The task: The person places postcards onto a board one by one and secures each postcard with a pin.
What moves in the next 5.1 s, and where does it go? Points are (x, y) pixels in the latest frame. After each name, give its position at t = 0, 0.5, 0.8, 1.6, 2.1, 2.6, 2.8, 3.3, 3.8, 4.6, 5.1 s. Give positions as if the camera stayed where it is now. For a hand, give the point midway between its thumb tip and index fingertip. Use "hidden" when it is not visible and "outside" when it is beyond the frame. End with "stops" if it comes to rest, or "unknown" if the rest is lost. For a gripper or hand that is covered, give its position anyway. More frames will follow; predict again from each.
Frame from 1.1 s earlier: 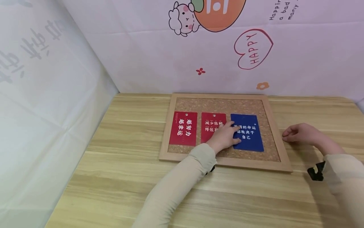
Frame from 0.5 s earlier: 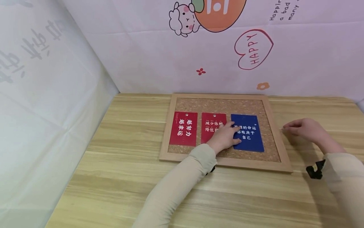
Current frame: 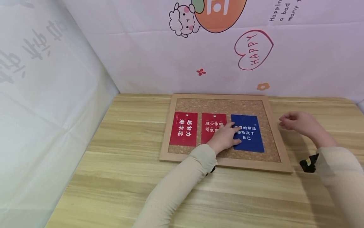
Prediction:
small silver thumbtack: (279, 122) (266, 115) (261, 116) (252, 116) (247, 114) (246, 115) (247, 117) (246, 118) (245, 116) stops
right hand: (283, 120) (271, 116) (266, 116) (255, 115) (251, 111) (250, 114) stops

